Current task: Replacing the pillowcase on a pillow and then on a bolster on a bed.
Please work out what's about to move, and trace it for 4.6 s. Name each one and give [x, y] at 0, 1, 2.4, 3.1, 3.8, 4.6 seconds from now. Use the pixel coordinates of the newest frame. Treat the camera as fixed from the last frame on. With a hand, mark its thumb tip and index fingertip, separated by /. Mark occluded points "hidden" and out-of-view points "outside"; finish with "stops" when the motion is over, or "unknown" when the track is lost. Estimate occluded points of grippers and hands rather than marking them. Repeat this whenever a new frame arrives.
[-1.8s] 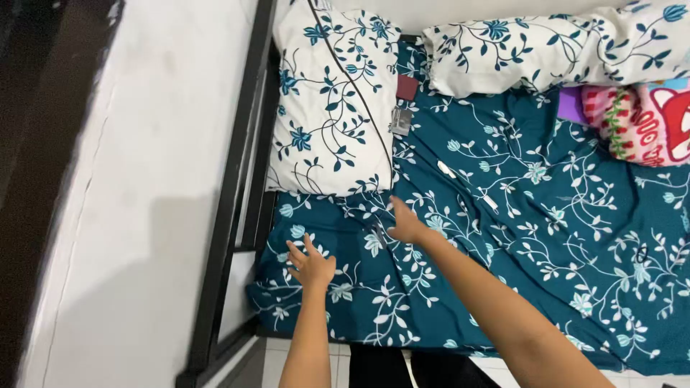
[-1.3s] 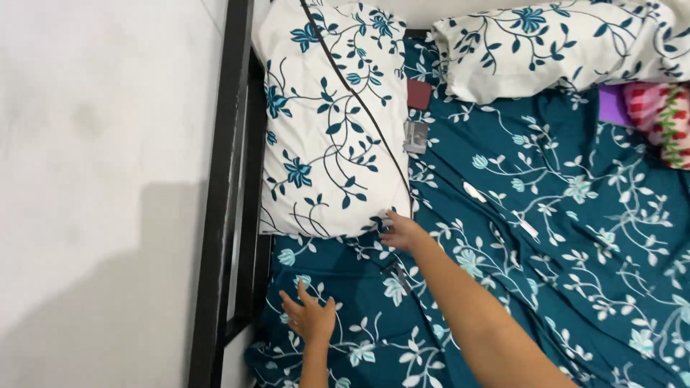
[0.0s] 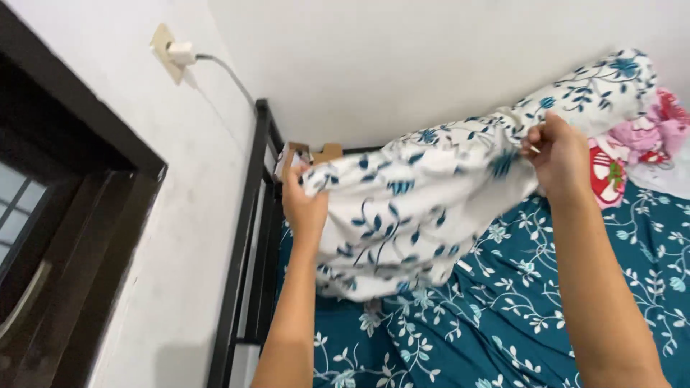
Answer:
white floral pillowcase: [401, 216] [381, 236] [352, 221] [377, 266] [397, 264] [406, 213]
white pillow: [401, 216] [381, 239] [372, 229] [388, 262] [397, 259] [415, 230]
left hand: [320, 184]/[305, 166] [325, 230]/[312, 210] [403, 212]/[407, 203] [393, 190]/[382, 180] [308, 187]/[305, 192] [297, 196]/[297, 197]
right hand: [545, 116]/[541, 131] [423, 234]/[419, 234] [407, 209]/[411, 193] [402, 239]/[410, 206] [469, 204]/[473, 204] [527, 193]/[531, 185]

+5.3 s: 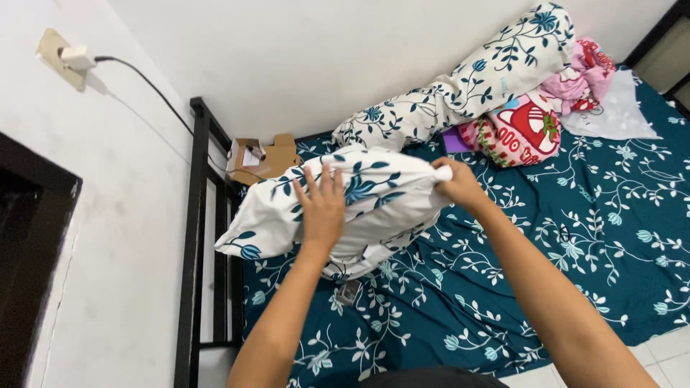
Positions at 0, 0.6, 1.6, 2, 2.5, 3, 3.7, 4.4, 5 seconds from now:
white floral pillowcase: [323, 199] [321, 184] [356, 172] [325, 197] [328, 209] [323, 215] [330, 195] [349, 180] [336, 205]
white pillow: [377, 218] [366, 213] [394, 175] [386, 201] [418, 165] [438, 169] [419, 175] [443, 171] [467, 245]
left hand: [335, 206]/[335, 173] [304, 190]/[299, 154] [350, 223]/[352, 209] [304, 205]/[295, 188] [375, 195]/[317, 177] [296, 191]/[270, 172] [254, 178]/[264, 180] [276, 100]/[293, 108] [239, 114]/[255, 137]
right hand: [438, 189]/[430, 172] [436, 190]/[418, 174] [352, 223]/[367, 186] [380, 236]/[379, 228] [408, 106]/[405, 96] [543, 83]/[510, 72] [463, 142]/[458, 137] [433, 182]/[427, 179] [360, 183]/[346, 169]

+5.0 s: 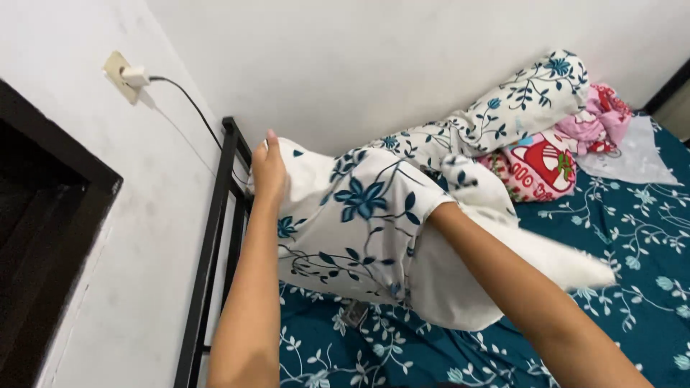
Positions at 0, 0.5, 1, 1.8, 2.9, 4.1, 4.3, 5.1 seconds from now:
white floral pillowcase: [350, 221] [347, 211] [317, 238] [360, 232] [366, 212] [280, 236] [290, 236] [299, 248]
white pillow: [474, 264] [440, 281] [425, 249] [407, 268] [402, 253] [408, 254] [429, 242] [492, 170]
left hand: [270, 131]/[282, 153] [269, 124]/[295, 121] [169, 178]/[186, 173] [289, 226]/[292, 199] [371, 212]/[353, 182] [223, 209]/[222, 210] [267, 227]/[251, 212] [413, 163]/[437, 169]
right hand: [376, 199]/[364, 185] [359, 223]/[348, 203] [407, 252]/[396, 235] [444, 245]/[435, 223] [441, 260]/[434, 235] [513, 242]/[499, 229] [534, 231]/[526, 219] [551, 119]/[546, 114]

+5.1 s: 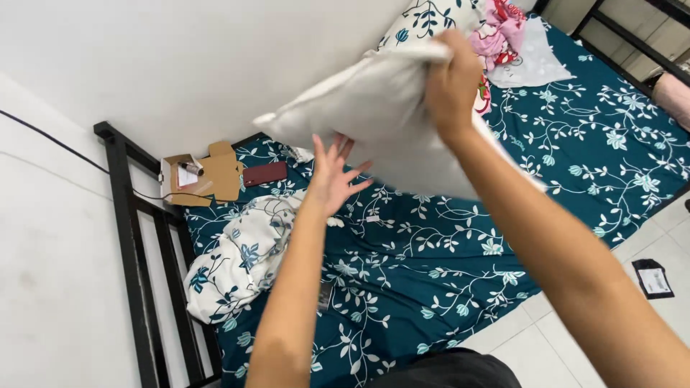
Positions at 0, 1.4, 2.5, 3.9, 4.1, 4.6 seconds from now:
white pillow: [394, 124] [407, 186] [384, 122] [392, 135] stops
left hand: [313, 138]/[343, 132] [389, 194]/[379, 180] [307, 188]/[298, 181] [360, 201]/[348, 188] [348, 214]/[332, 206] [394, 190]/[379, 178]
right hand: [436, 52]/[431, 48] [404, 186]/[399, 170] [491, 116]/[486, 114] [412, 161]/[409, 146] [429, 156]/[431, 141] [395, 183]/[395, 164]

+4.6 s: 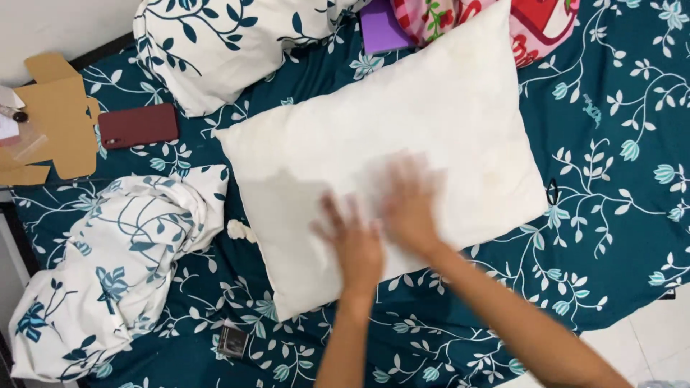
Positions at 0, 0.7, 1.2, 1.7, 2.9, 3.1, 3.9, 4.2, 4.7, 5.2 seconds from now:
white pillow: [383, 167] [383, 167] [383, 167] [399, 195] outside outside outside outside outside outside
left hand: [378, 223]/[354, 194] [295, 189]/[254, 178] [246, 229]/[233, 222] [251, 237]/[275, 238] outside outside unknown
right hand: [385, 200]/[392, 165] [406, 124]/[417, 81] [484, 116]/[515, 94] [552, 159]/[541, 183] outside outside outside outside outside outside

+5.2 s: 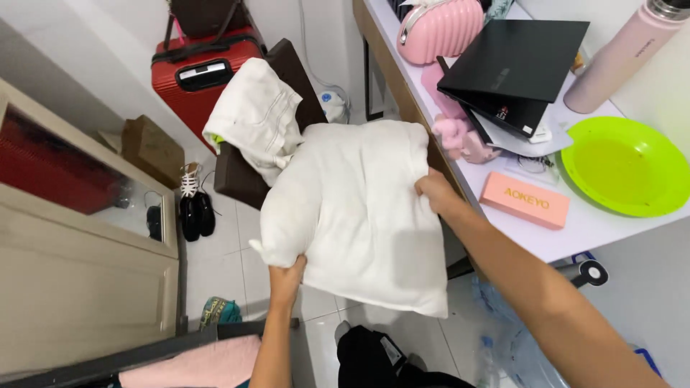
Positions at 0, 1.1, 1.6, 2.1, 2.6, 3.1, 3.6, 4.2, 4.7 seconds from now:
white pillow: [361, 216] [370, 200] [386, 209] [386, 209] [386, 209] hidden hidden hidden hidden
left hand: [306, 257]/[299, 241] [303, 235]/[281, 234] [305, 248]/[295, 235] [277, 337]/[250, 328] outside outside outside outside outside
right hand: [417, 189]/[409, 171] [392, 200]/[402, 169] [370, 219]/[354, 190] [305, 310]/[262, 283] outside outside unknown

